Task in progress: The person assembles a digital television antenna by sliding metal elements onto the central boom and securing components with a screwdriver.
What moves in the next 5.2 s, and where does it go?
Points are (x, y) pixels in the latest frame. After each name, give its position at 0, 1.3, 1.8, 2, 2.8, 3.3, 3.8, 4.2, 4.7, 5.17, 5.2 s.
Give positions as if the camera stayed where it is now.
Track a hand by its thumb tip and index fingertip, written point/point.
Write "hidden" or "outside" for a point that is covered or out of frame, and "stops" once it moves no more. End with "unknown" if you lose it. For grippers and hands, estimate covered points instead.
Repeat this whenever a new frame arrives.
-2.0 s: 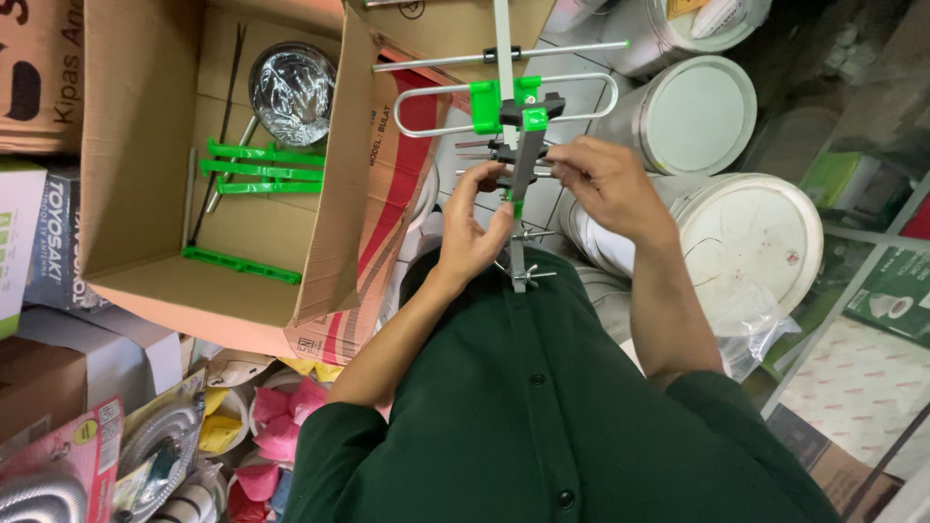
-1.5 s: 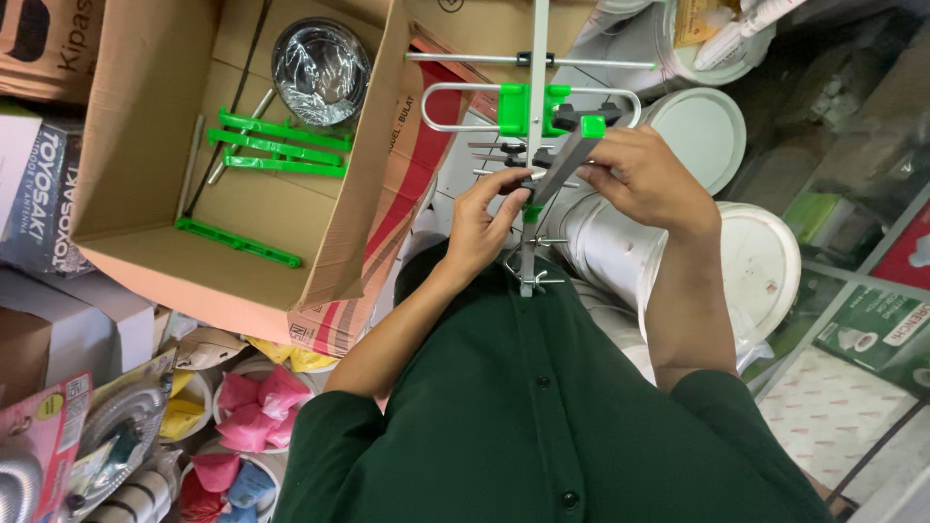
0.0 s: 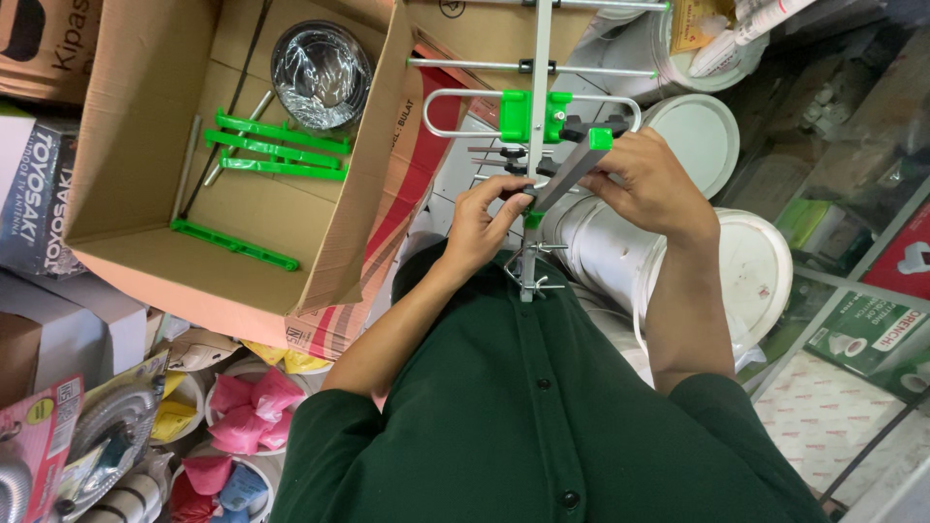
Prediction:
silver and green TV antenna: (536, 116) (536, 117) (537, 114) (540, 113) (553, 137) (577, 136) (585, 132) (609, 114) (664, 45) outside outside
short aluminium rod: (559, 180) (561, 182) (562, 178) (574, 174) (584, 213) (611, 215) (616, 214) (640, 188) (668, 151) (721, 17) outside
left hand: (528, 199)/(530, 184) (529, 198)/(530, 181) (518, 178)/(517, 169) (533, 163)/(528, 150) (557, 189)/(564, 184) (582, 187)/(587, 184) (588, 189)/(592, 183) (608, 183)/(614, 173) (656, 130)/(660, 103) outside outside
right hand: (581, 184)/(577, 172) (579, 185)/(575, 172) (580, 187)/(578, 174) (577, 186)/(578, 172) (588, 222)/(590, 214) (607, 227)/(613, 223) (612, 222)/(612, 208) (636, 194)/(641, 177) (672, 156)/(677, 141) (725, 31)/(733, 6) (729, 20)/outside

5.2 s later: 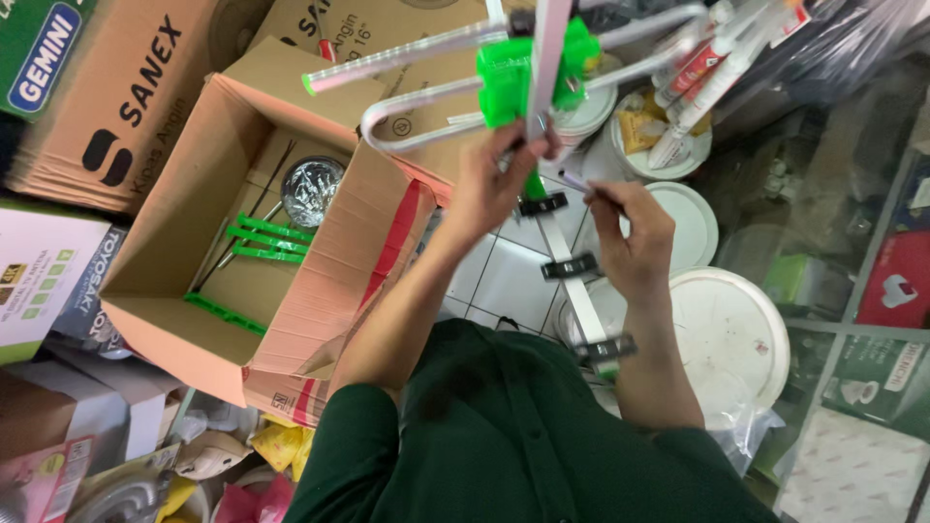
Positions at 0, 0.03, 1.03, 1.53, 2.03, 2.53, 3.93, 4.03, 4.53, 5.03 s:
silver and green TV antenna: (539, 70) (533, 59) (482, 40) (498, 43) (498, 48) (502, 48) (505, 48) (515, 54) (510, 47) (498, 43)
short aluminium rod: (590, 190) (591, 178) (525, 133) (520, 136) (518, 138) (519, 137) (521, 140) stops
left hand: (542, 145)/(546, 138) (535, 135)/(539, 128) (486, 96)/(492, 85) (455, 79)/(498, 100) (428, 81)/(501, 86) (431, 79)/(505, 86) (434, 84)/(511, 89) (441, 85)/(513, 93) (439, 85)/(506, 85) (420, 83)/(495, 82)
right hand: (596, 198)/(596, 183) (596, 192)/(595, 177) (530, 142)/(522, 133) (527, 144)/(513, 135) (528, 147)/(511, 135) (527, 146)/(511, 136) (528, 153)/(504, 138) (523, 152)/(505, 142) (497, 166)/(490, 130) (482, 160)/(491, 137)

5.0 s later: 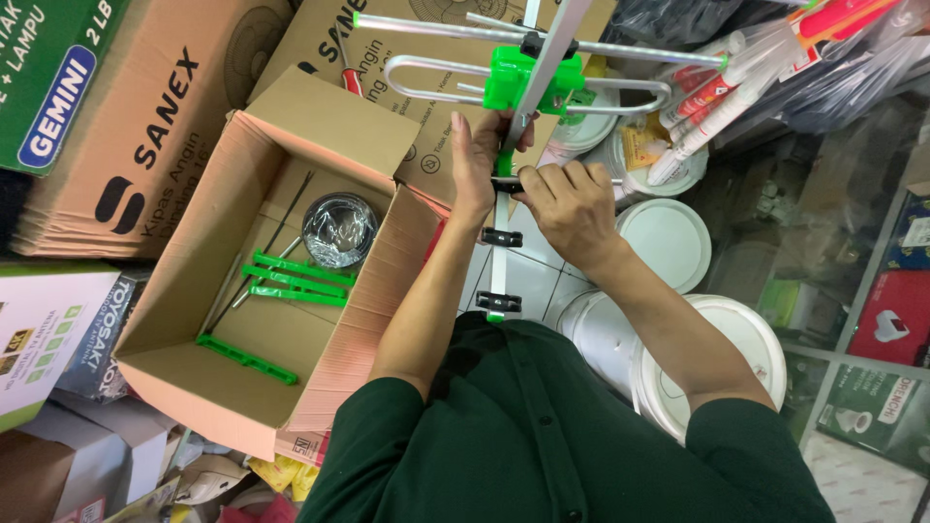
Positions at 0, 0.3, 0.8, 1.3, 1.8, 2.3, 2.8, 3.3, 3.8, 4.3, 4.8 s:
short aluminium rod: (558, 180) (560, 183) (562, 184) (570, 173) (564, 169) (568, 168) (565, 178) (563, 180) (558, 179) (550, 185) (538, 188)
left hand: (452, 117)/(525, 117) (456, 116)/(532, 118) (461, 115)/(532, 122) (482, 109)/(542, 109) (476, 108)/(537, 107) (475, 105)/(540, 111) (462, 105)/(541, 113) (461, 109)/(537, 111) (513, 185)/(474, 155) (512, 193)/(504, 149) (517, 204)/(504, 148)
right hand: (512, 196)/(524, 175) (514, 194)/(527, 175) (517, 194)/(530, 177) (597, 184)/(621, 133) (581, 173)/(578, 153) (536, 187)/(532, 159) (537, 185)/(532, 168) (537, 186)/(529, 163) (551, 188)/(548, 175) (548, 193)/(557, 186) (539, 195)/(543, 184)

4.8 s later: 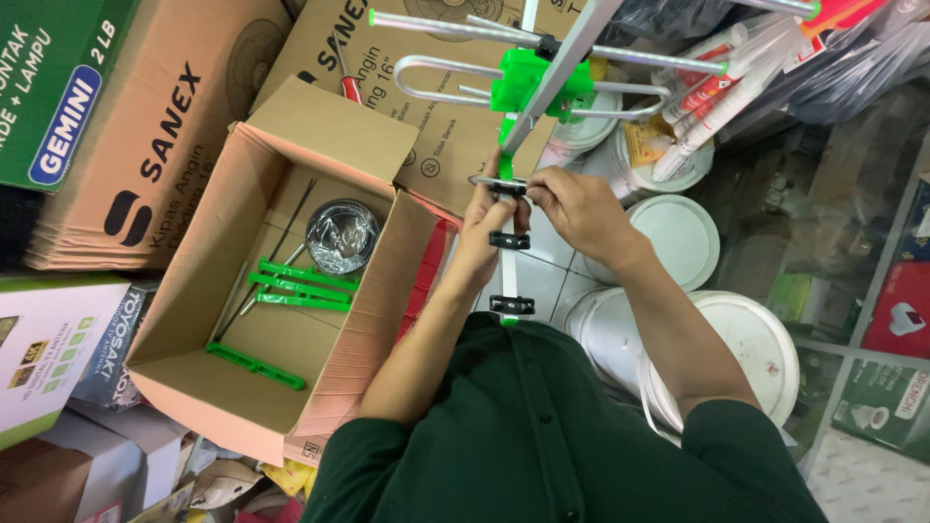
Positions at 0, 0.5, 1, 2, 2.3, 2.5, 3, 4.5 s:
silver and green TV antenna: (541, 83) (531, 76) (524, 73) (522, 75) (527, 76) (527, 76) (521, 70) (512, 68)
short aluminium rod: (530, 187) (527, 183) (525, 181) (520, 183) (515, 182) (508, 180) (500, 176) (492, 174)

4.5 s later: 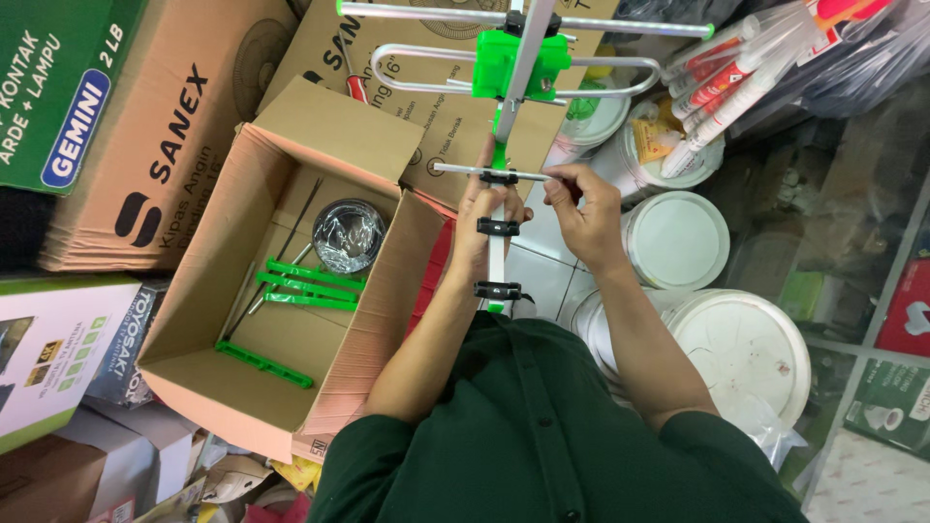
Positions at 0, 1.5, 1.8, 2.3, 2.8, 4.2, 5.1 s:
silver and green TV antenna: (520, 65) (523, 100) (544, 135) (572, 216) (558, 272) (550, 260) (535, 239)
short aluminium rod: (498, 173) (489, 196) (513, 248) (545, 317) (565, 358) (569, 316) (544, 288)
left hand: (501, 194)/(490, 137) (493, 213)/(498, 184) (499, 260)/(508, 218) (535, 335)/(534, 284) (564, 378)/(551, 335) (551, 402)/(547, 349) (532, 375)/(530, 345)
right hand: (548, 181)/(547, 172) (498, 163)/(491, 145) (516, 201)/(511, 187) (548, 275)/(542, 262) (559, 323)/(549, 314) (560, 300)/(549, 298) (539, 276)/(529, 275)

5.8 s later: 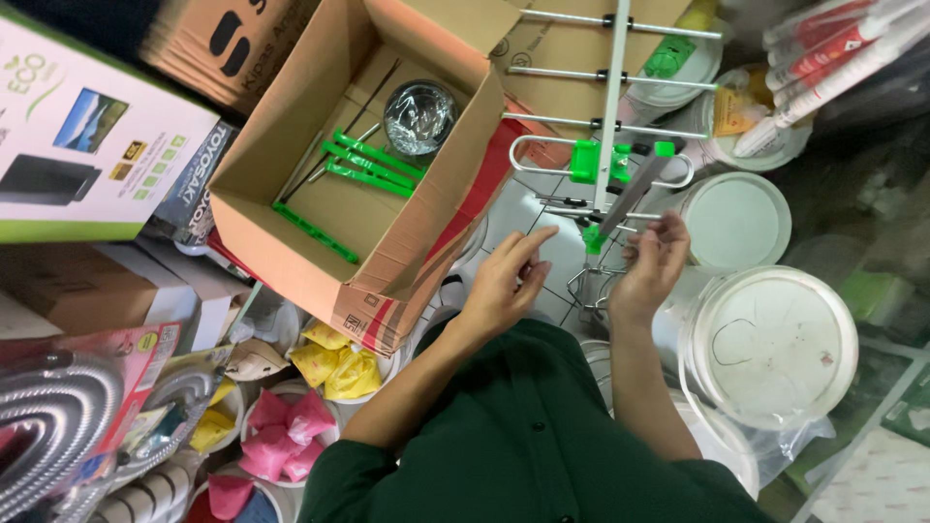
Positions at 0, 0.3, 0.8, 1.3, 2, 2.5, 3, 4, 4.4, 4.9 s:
short aluminium rod: (343, 153) (343, 153) (343, 153) (343, 153) (343, 153) (335, 154) (345, 147) (369, 132) (339, 202) (471, 282)
left hand: (546, 267)/(551, 234) (557, 276)/(562, 245) (549, 278)/(552, 266) (425, 278)/(423, 246) (213, 166)/(213, 133) (204, 149)/(193, 122) (155, 136)/(177, 103) (232, 149)/(210, 119) (263, 189)/(254, 168) (439, 256)/(452, 254)
right hand: (650, 233)/(665, 215) (636, 220)/(656, 195) (621, 258)/(635, 234) (448, 228)/(446, 208) (300, 183)/(293, 175) (290, 187)/(277, 166) (266, 166)/(252, 144) (322, 136)/(322, 131) (296, 211)/(281, 180) (482, 291)/(468, 266)

